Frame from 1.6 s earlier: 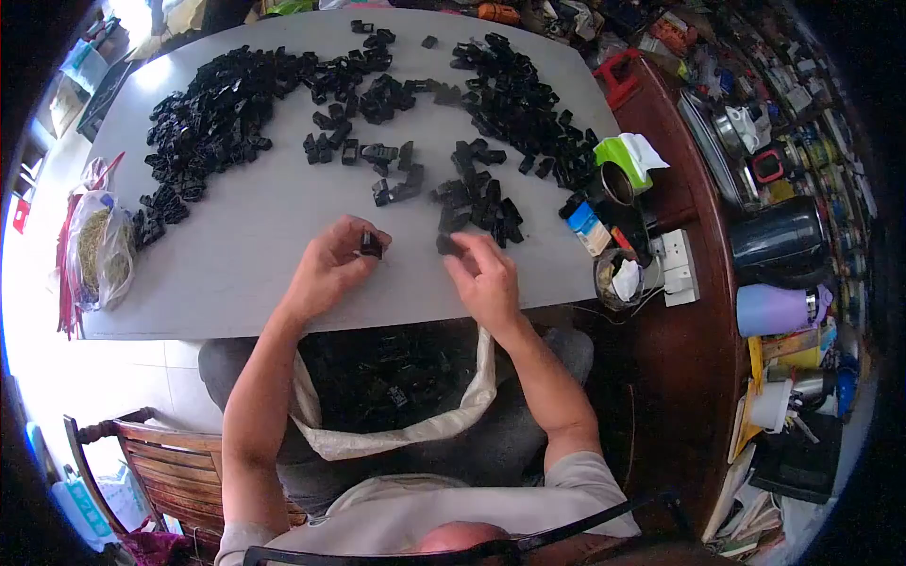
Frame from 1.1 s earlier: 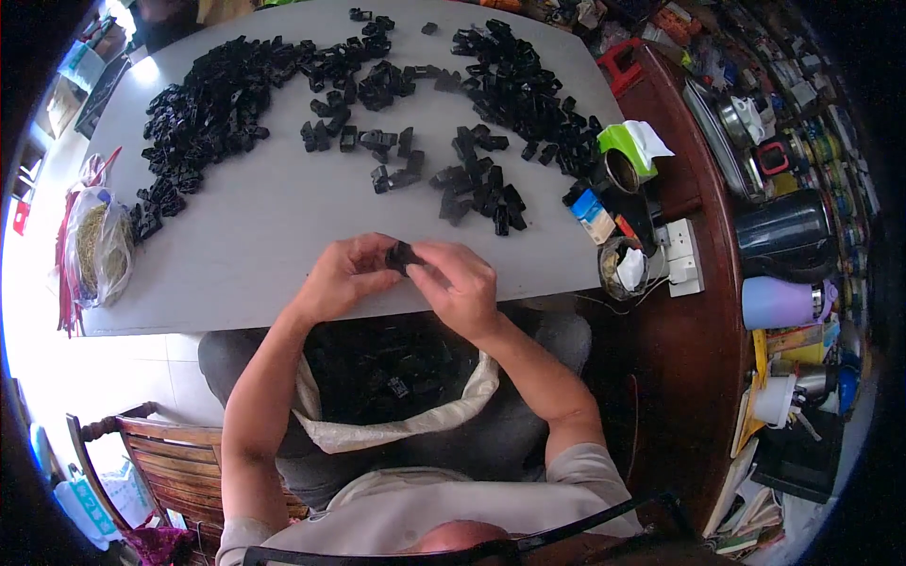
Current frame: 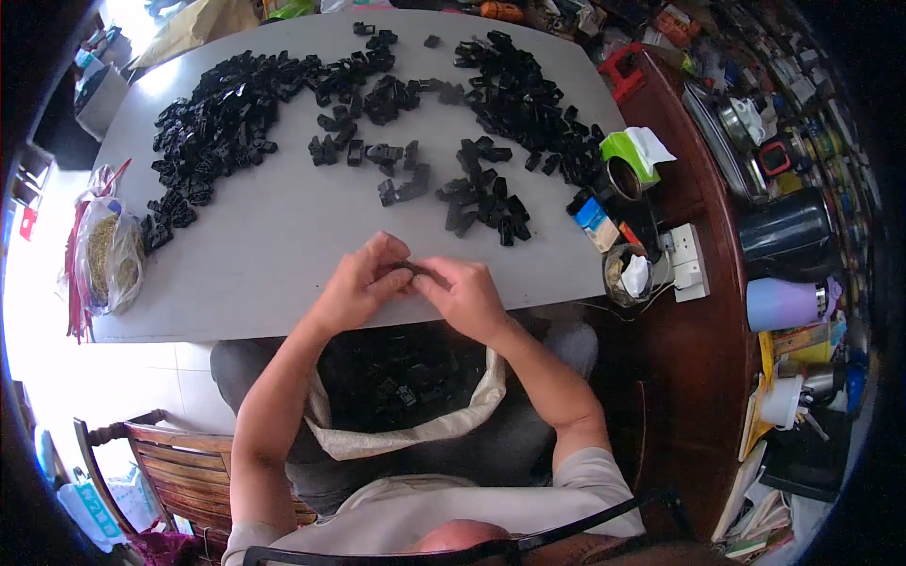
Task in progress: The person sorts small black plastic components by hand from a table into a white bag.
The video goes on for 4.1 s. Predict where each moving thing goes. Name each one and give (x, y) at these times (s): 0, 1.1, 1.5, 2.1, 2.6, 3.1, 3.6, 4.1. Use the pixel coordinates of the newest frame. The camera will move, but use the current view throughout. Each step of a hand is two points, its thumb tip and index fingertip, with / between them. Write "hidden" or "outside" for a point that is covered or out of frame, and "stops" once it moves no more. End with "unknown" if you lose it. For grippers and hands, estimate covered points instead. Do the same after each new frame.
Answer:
black plastic clip housing: (386, 192) (388, 251) (397, 264) (392, 270) (402, 270) (406, 318) hidden hidden
black plastic insert: (464, 222) (451, 244) (426, 255) (404, 270) hidden hidden hidden hidden
black plastic clip housing: (411, 191) (411, 191) (411, 191) (411, 191) (411, 191) (411, 191) (398, 217) (405, 235)
black plastic insert: hidden (444, 215) (444, 215) (444, 215) (444, 215) (444, 215) (438, 228) (437, 241)
left hand: (405, 275)/(404, 261) (394, 266)/(394, 240) (401, 279)/(406, 253) (407, 292)/(416, 275) (404, 268)/(413, 262) (404, 271)/(405, 240) (395, 228)/(396, 205) (395, 253)/(396, 225)
right hand: (416, 280)/(417, 261) (452, 252)/(456, 232) (428, 275)/(438, 250) (415, 283)/(415, 262) (411, 284)/(411, 260) (420, 313)/(412, 303) (444, 235)/(446, 216) (439, 255)/(445, 237)

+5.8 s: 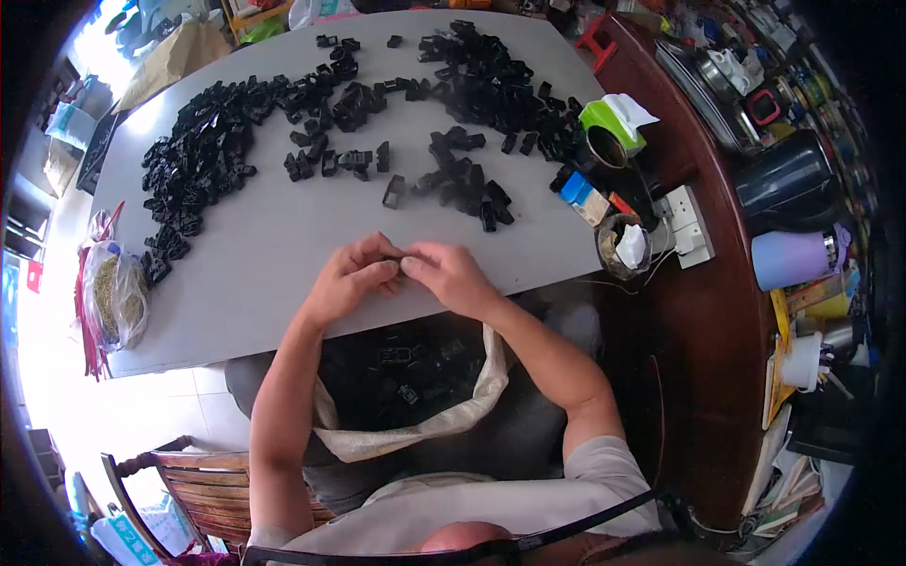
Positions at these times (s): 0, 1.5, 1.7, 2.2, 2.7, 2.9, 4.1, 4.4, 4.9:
black plastic clip housing: (394, 191) (390, 193) (380, 206) (383, 231) stops
black plastic clip housing: (353, 160) hidden (340, 182) (334, 232) (375, 265) (383, 268) (397, 266) (398, 268) (384, 271)
black plastic insert: hidden hidden hidden hidden hidden (439, 215) (428, 249) (420, 255) (401, 267)
left hand: (391, 265)/(399, 262) (349, 175)/(346, 148) (344, 193)/(336, 176) (352, 244)/(344, 224) (375, 283)/(373, 260) (383, 285)/(380, 260) (399, 283)/(396, 255) stops
right hand: (403, 262)/(399, 252) (404, 228)/(393, 202) (397, 223)/(386, 204) (399, 216)/(393, 194) (422, 224)/(426, 203) (430, 230)/(437, 206) (423, 257)/(422, 238) (416, 254)/(411, 245) (409, 261)/(410, 254)

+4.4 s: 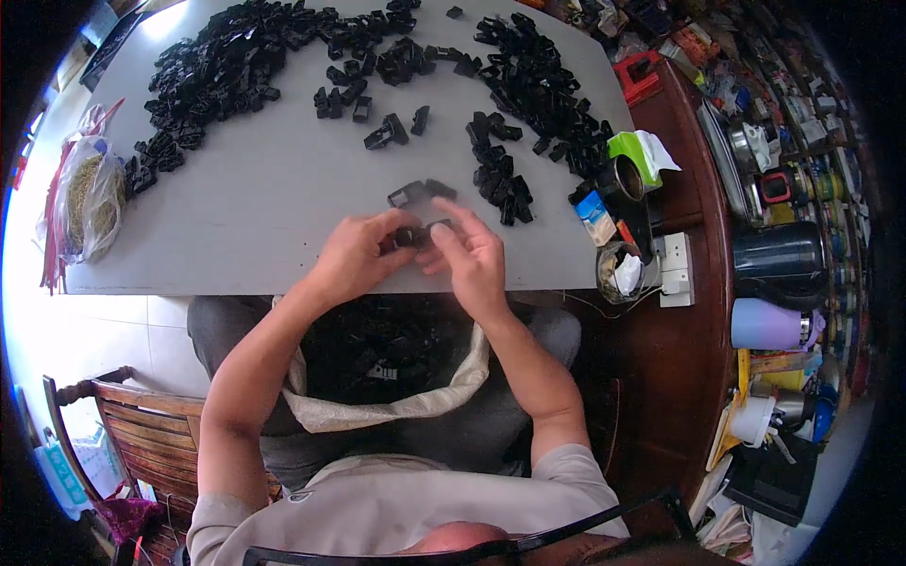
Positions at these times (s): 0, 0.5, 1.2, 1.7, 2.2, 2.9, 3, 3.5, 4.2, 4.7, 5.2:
black plastic clip housing: (406, 195) (406, 195) (406, 195) (406, 195) (401, 198) (390, 215) (394, 217) (394, 219) (405, 230) hidden hidden
black plastic insert: (436, 229) (411, 236) (413, 240) hidden hidden hidden hidden hidden hidden hidden hidden
black plastic insert: (440, 190) (440, 190) (440, 190) (440, 190) (430, 193) (411, 221) (410, 219) (408, 222) (415, 230) hidden hidden
black plastic clip housing: (362, 109) (362, 109) (362, 109) (362, 109) (362, 109) (362, 109) (362, 109) (362, 109) (362, 109) (366, 115) (410, 215)
black plastic insert: hidden hidden hidden hidden hidden hidden hidden hidden hidden (513, 204) (475, 213)
left hand: (407, 255)/(411, 225) (408, 253)/(412, 228) (405, 247)/(411, 239) (404, 252)/(406, 248) (395, 214)/(387, 188) (386, 232)/(392, 205) (390, 238)/(399, 212) (390, 238)/(400, 218) (402, 228)/(403, 220) (382, 161)/(375, 132) (399, 230)/(401, 201)
right hand: (434, 227)/(428, 217) (423, 232)/(424, 225) (415, 244)/(412, 238) (413, 255)/(412, 257) (436, 206)/(435, 185) (412, 237)/(412, 211) (412, 234)/(413, 210) (416, 237)/(419, 214) (407, 240)/(408, 231) (492, 205)/(508, 204) (469, 223)/(482, 206)

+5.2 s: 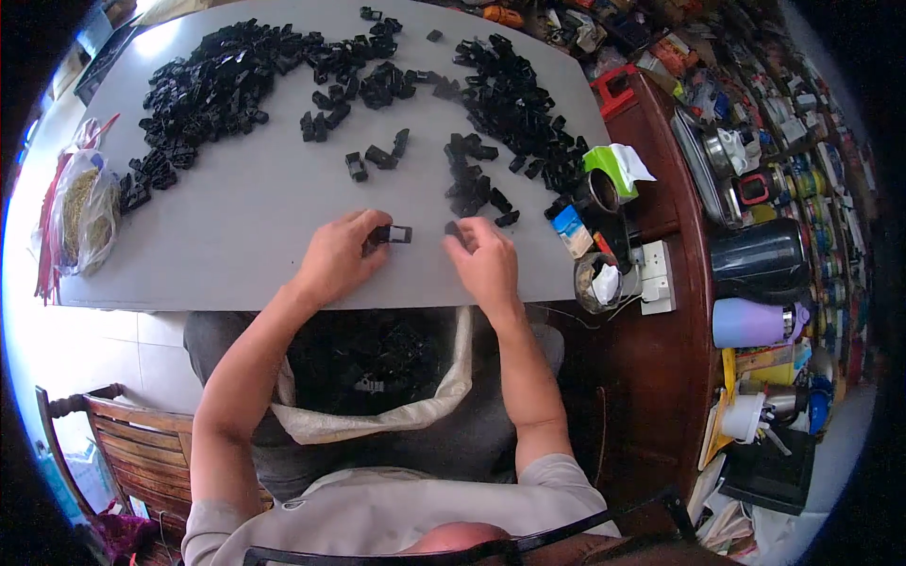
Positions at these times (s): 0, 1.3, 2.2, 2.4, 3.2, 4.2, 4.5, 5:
black plastic clip housing: (392, 235) (397, 272) hidden hidden hidden hidden hidden hidden
black plastic insert: (454, 232) (407, 272) hidden hidden hidden hidden hidden hidden
black plastic clip housing: (355, 167) (355, 167) (386, 225) (386, 242) (394, 255) hidden hidden hidden
black plastic insert: hidden (467, 210) (440, 229) (415, 245) (403, 254) hidden hidden hidden
black plastic clip housing: (381, 157) (381, 157) (381, 157) (381, 157) (381, 157) (381, 157) (385, 174) (394, 217)
left hand: (382, 249)/(384, 222) (381, 236)/(390, 224) (374, 240)/(387, 213) (385, 257)/(399, 232) (397, 246)/(404, 250) (370, 187)/(368, 153) (370, 185)/(368, 166) (379, 233)/(379, 215)
right hand: (449, 242)/(461, 225) (409, 268)/(407, 270) (436, 246)/(443, 211) (417, 255)/(419, 225) (405, 264)/(405, 242) (409, 271)/(409, 259) (453, 216)/(457, 198) (452, 220)/(454, 210)

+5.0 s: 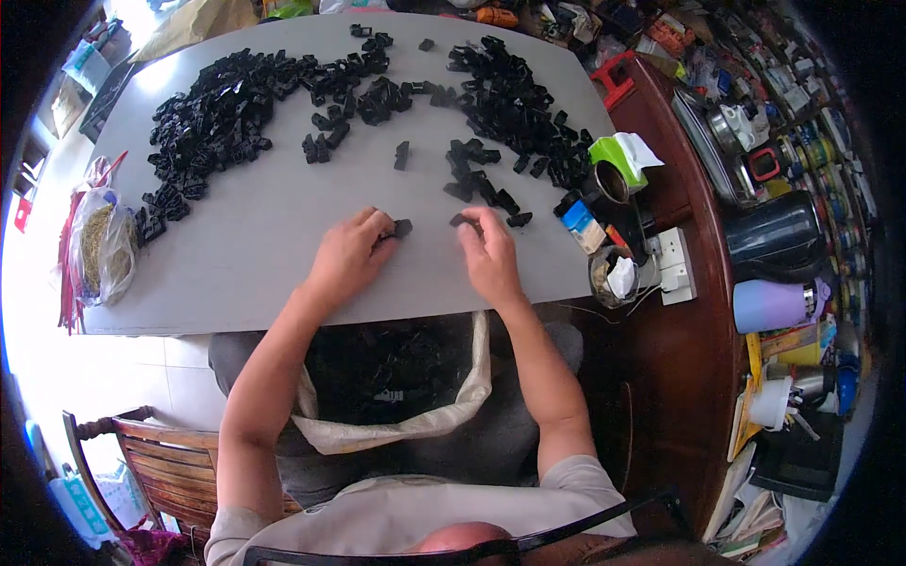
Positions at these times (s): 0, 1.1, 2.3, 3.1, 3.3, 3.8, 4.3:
black plastic clip housing: (396, 229) (394, 252) (406, 267) hidden hidden hidden hidden
black plastic insert: (463, 219) (415, 254) (415, 267) hidden hidden hidden hidden
bunch of black plastic housings: (335, 91) (335, 91) (335, 91) (345, 82) (344, 97) (357, 131) (332, 182)
bunch of black plastic inserts: (477, 173) (477, 173) (477, 173) (477, 173) (466, 170) (463, 175) (443, 210)
left hand: (388, 245)/(386, 227) (404, 269)/(405, 248) (408, 271)/(405, 260) (348, 84)/(335, 59) (357, 81)/(341, 64) (375, 138)/(365, 106) (371, 188)/(350, 151)
right hand: (459, 226)/(461, 216) (418, 262)/(418, 238) (418, 270)/(413, 269) (439, 209)/(462, 167) (429, 209)/(452, 159) (414, 203)/(428, 171) (411, 234)/(416, 205)

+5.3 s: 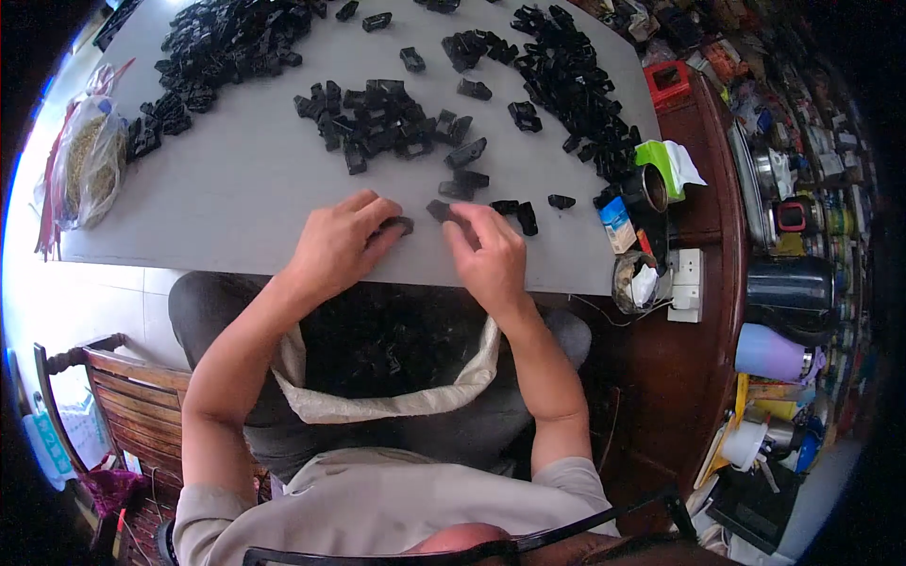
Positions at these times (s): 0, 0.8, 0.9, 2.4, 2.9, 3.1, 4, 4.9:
black plastic insert: (443, 212) (431, 236) (430, 238) hidden hidden hidden hidden hidden
black plastic clip housing: (354, 158) (354, 158) (354, 158) (351, 158) (387, 193) (395, 199) (394, 213) (397, 223)
black plastic insert: hidden hidden hidden (455, 190) (436, 207) (427, 212) (404, 217) (406, 223)
left hand: (392, 232)/(393, 215) (381, 245)/(387, 216) (380, 246)/(387, 216) (366, 186)/(348, 169) (371, 201)/(374, 186) (379, 200)/(383, 187) (388, 204)/(394, 210) (397, 219)/(402, 206)
right hand: (453, 228)/(455, 208) (449, 242)/(428, 216) (447, 246)/(427, 220) (449, 224)/(457, 200) (444, 220)/(451, 204) (439, 222)/(446, 209) (410, 235)/(411, 208) (405, 234)/(409, 213)

